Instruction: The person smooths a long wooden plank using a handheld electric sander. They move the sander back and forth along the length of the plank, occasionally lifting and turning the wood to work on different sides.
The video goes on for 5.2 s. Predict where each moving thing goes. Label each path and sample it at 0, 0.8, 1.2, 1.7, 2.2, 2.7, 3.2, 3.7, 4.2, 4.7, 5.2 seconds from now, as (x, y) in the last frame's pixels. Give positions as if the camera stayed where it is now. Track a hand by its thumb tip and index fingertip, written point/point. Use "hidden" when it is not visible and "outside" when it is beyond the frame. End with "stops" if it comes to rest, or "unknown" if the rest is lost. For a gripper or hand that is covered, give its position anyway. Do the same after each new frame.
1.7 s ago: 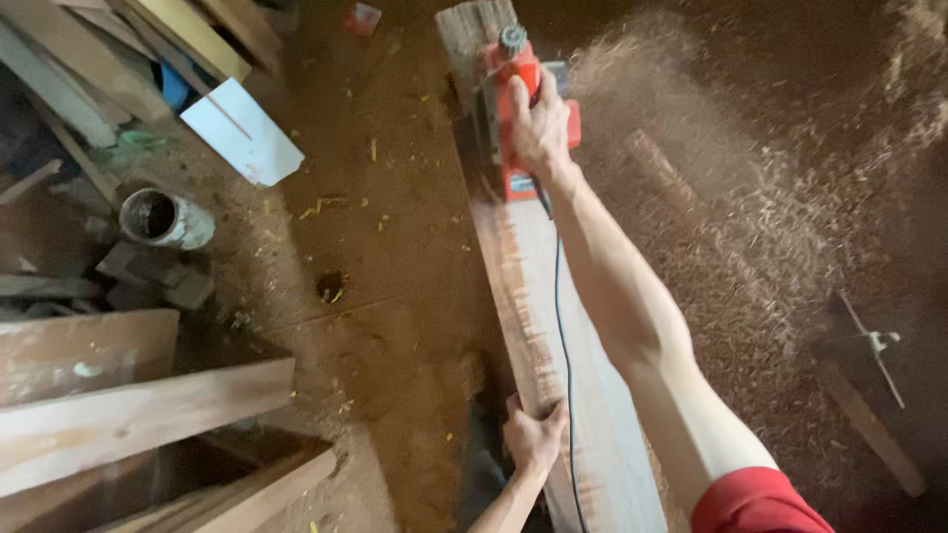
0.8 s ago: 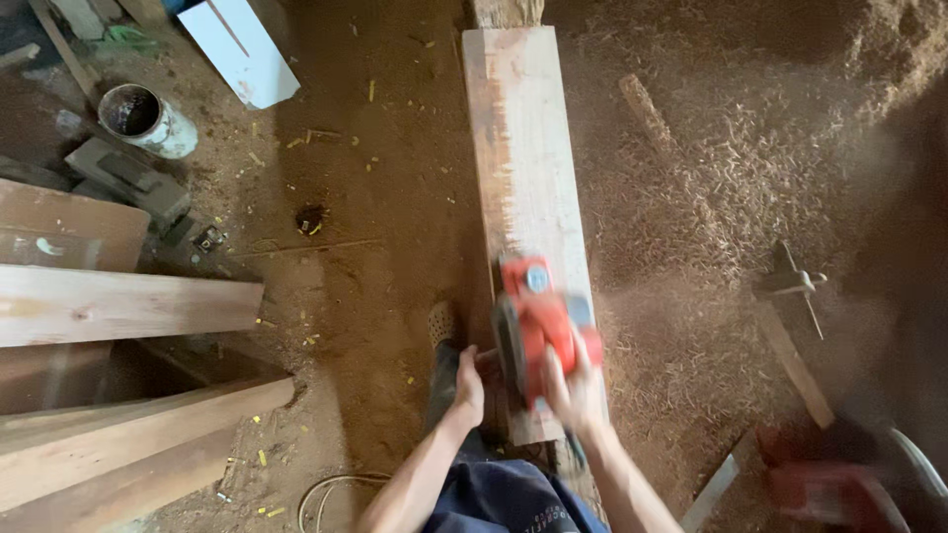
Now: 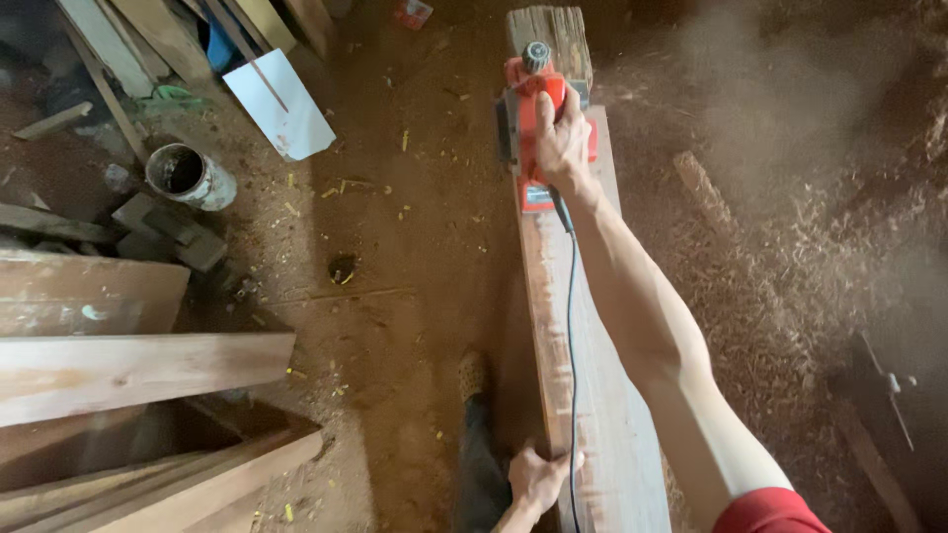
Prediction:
red electric planer: (542, 127) (551, 359) (548, 158) (615, 443) (605, 361) (586, 115) (604, 168) outside (631, 287) outside (575, 310)
long pale wooden plank: (587, 323) (574, 305) (576, 330) (560, 289) (551, 284) (564, 304) (558, 298) (573, 292) (568, 275) (584, 312) (577, 292)
left hand: (578, 457)/(548, 458) (525, 438)/(534, 450) (543, 461)/(531, 459) (522, 341)/(512, 350) (529, 344)/(512, 349) (553, 375)/(519, 372) (554, 349)/(522, 351) (562, 337)/(517, 338) (518, 379)/(520, 376) (493, 427)/(537, 446) (490, 426)/(537, 440)
right hand: (543, 98)/(559, 82) (556, 378)/(573, 344) (546, 126)/(566, 113) (628, 474)/(639, 446) (609, 382)/(632, 348) (582, 85)/(604, 67) (606, 154)/(627, 128) outside (631, 286)/(652, 257) outside (576, 308)/(601, 276)

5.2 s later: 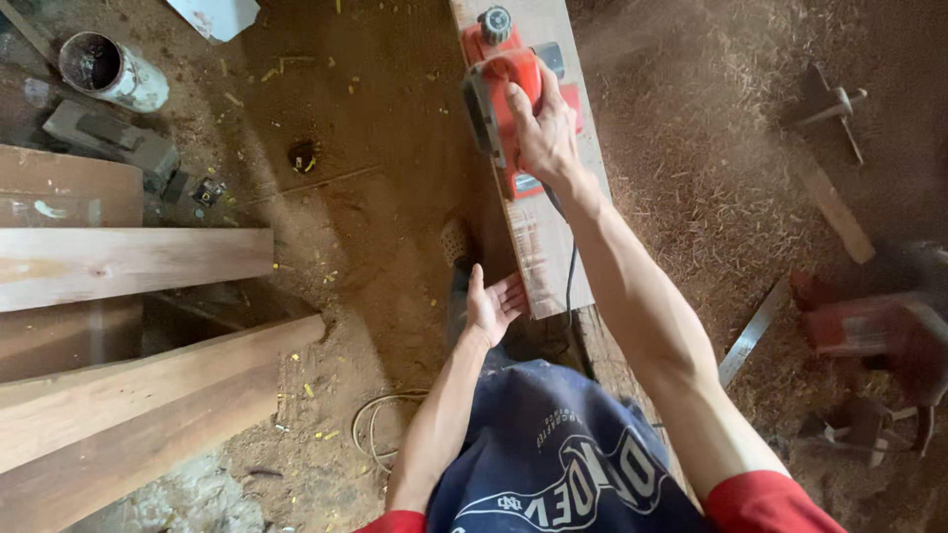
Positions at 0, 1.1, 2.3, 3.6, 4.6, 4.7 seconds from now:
red electric planer: (514, 104) (496, 45) (585, 278) (532, 39) (681, 333) (664, 327)
long pale wooden plank: (530, 118) (531, 99) (495, 105) (509, 96) (621, 77) (630, 18)
left hand: (474, 267)/(523, 275) (501, 276)/(526, 292) (468, 170)/(472, 186) (475, 156)/(472, 179) (422, 190)/(476, 154) (384, 126)/(461, 76)
right hand: (511, 96)/(534, 62) (487, 31)/(511, 8) (584, 310)/(613, 276) (530, 29)/(549, 3) (679, 321)/(664, 325) (662, 313)/(649, 313)

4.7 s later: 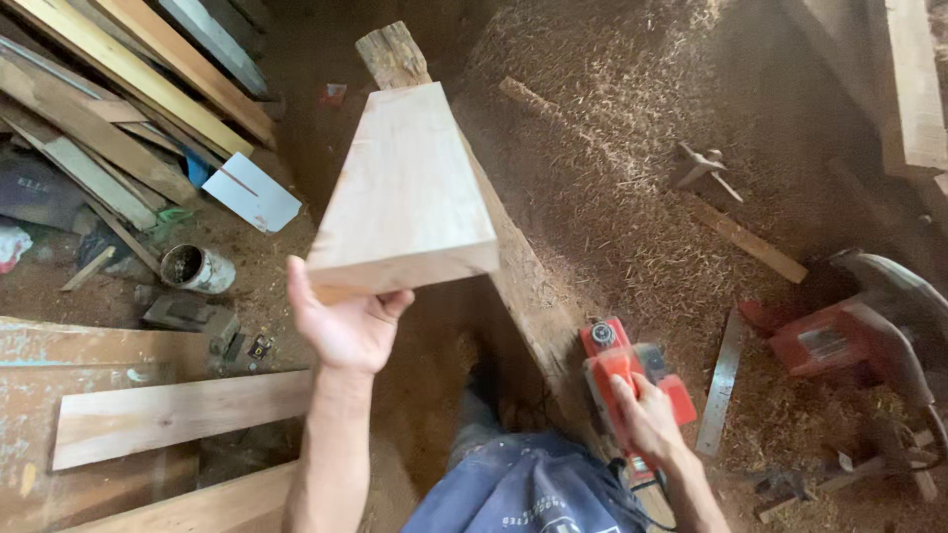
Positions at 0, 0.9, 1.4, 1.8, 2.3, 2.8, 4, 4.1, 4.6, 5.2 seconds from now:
red electric planer: (631, 394) (625, 397) (620, 395) (630, 412) (658, 424) (560, 386) (511, 294) (513, 287) (589, 406) (584, 398)
long pale wooden plank: (404, 181) (408, 188) (384, 205) (387, 256) (459, 275) (460, 285) (472, 268) stops
left hand: (289, 267)/(355, 228) (316, 267)/(365, 223) (408, 232)/(460, 207) (503, 295)/(516, 304) (526, 352)/(528, 350) (490, 359)/(536, 360) (484, 356)/(511, 368) (471, 337)/(487, 339) (608, 359)/(599, 356) (589, 354)/(576, 353)
right hand: (620, 380)/(618, 384) (618, 374)/(618, 381) (626, 365)/(617, 373) (659, 379)/(638, 377) (670, 442)/(661, 446) (562, 406)/(565, 409) (522, 319)/(533, 289) (521, 311)/(533, 275) (593, 446)/(612, 403) (591, 432)/(605, 389)

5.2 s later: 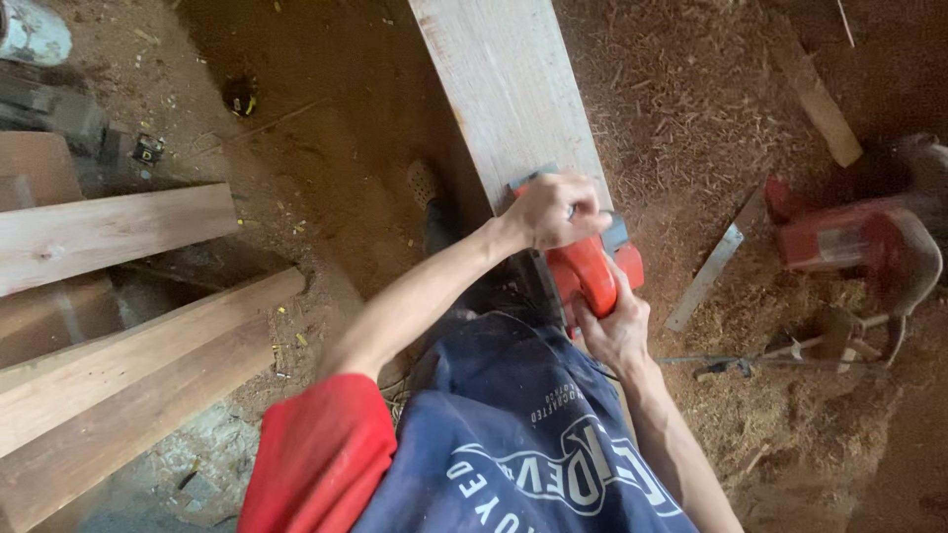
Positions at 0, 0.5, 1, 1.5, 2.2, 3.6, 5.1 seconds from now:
red electric planer: (578, 261) (515, 165) (514, 175) (532, 244) (491, 91) (526, 256) (497, 7)
long pale wooden plank: (498, 77) (484, 65) (496, 66) (495, 67) (489, 48) (486, 43) outside
left hand: (598, 214)/(578, 209) (439, 203)/(478, 208) (441, 206)/(495, 217) (441, 203)/(498, 215) (463, 206)/(483, 211) (447, 207)/(496, 218) (457, 144)/(459, 149)
right hand: (577, 296)/(600, 250) (514, 202)/(526, 142) (516, 200)/(532, 148) (534, 283)/(553, 232) (507, 122)/(527, 49) (527, 293)/(549, 243) outside

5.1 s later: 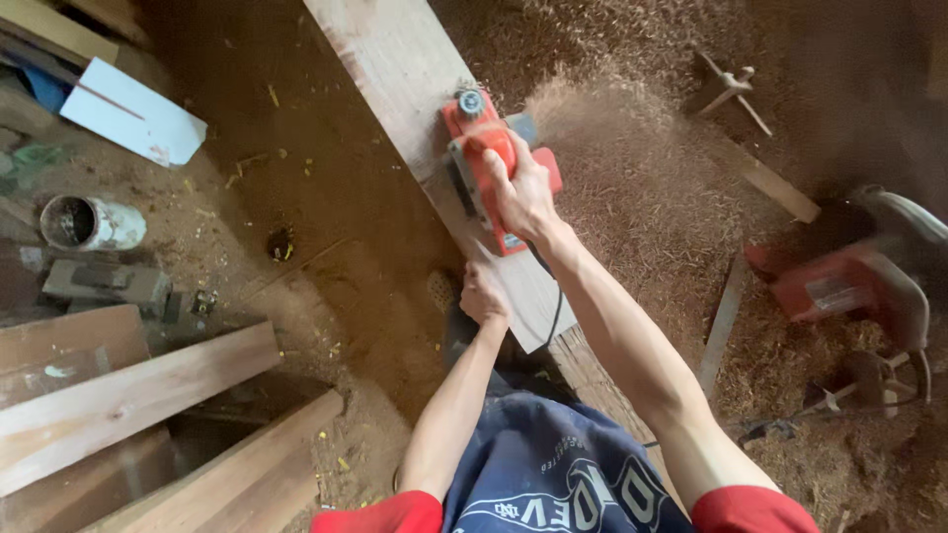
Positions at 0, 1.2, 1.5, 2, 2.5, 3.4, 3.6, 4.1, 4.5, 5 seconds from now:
red electric planer: (492, 166) (693, 395) (684, 411) (662, 376) (642, 364) (685, 381) (695, 383) (693, 391) (694, 387) (630, 364)
long pale wooden plank: (437, 133) (446, 213) (427, 232) (439, 182) (449, 152) (455, 186) (476, 216) (451, 235) (469, 221) (447, 190)
left hand: (476, 261)/(478, 262) (396, 357)/(357, 346) (313, 318)/(304, 292) (419, 182)/(413, 177) (588, 302)/(581, 243) (523, 330)/(515, 323) (494, 349)/(505, 331) (292, 357)/(369, 280) (423, 329)/(455, 305) (466, 285)/(469, 301)
right hand: (492, 159)/(508, 131) (670, 410)/(682, 389) (661, 411)/(670, 394) (624, 350)/(626, 329) (624, 334)/(625, 314) (667, 372)/(668, 356) (675, 370)/(674, 356) (678, 382)/(675, 364) (678, 388)/(678, 380) (627, 401)/(633, 394)

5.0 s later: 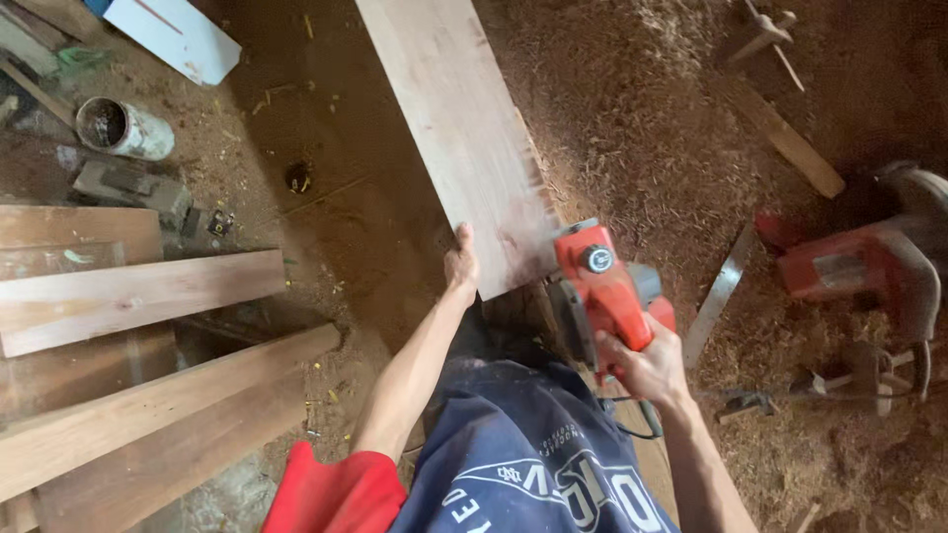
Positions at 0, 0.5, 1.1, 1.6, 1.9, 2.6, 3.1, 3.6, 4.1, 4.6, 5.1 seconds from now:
red electric planer: (609, 303) (584, 271) (457, 30) (577, 247) (580, 259) outside (592, 290) (522, 142) (474, 39) (556, 284) (464, 62)
long pale wooden plank: (456, 126) (469, 123) (455, 121) (471, 132) (464, 122) (457, 112) (462, 111) (459, 99) (464, 109) (475, 121) (460, 99)
left hand: (464, 223)/(468, 245) (476, 181)/(453, 197) (472, 189)/(447, 206) (473, 172)/(451, 196) (471, 176)/(450, 198) (467, 173)/(450, 197) (464, 167)/(448, 193) (461, 182)/(450, 194) (463, 172)/(455, 177) (452, 176)/(457, 176) (463, 172)/(461, 177)
right hand: (600, 338)/(608, 334) (574, 295)/(580, 293) outside (590, 287)/(600, 246) (591, 297)/(604, 257) outside (608, 326)/(616, 283) (534, 157)/(542, 125) (470, 22)/outside (566, 329)/(578, 286) (458, 51)/(473, 25)

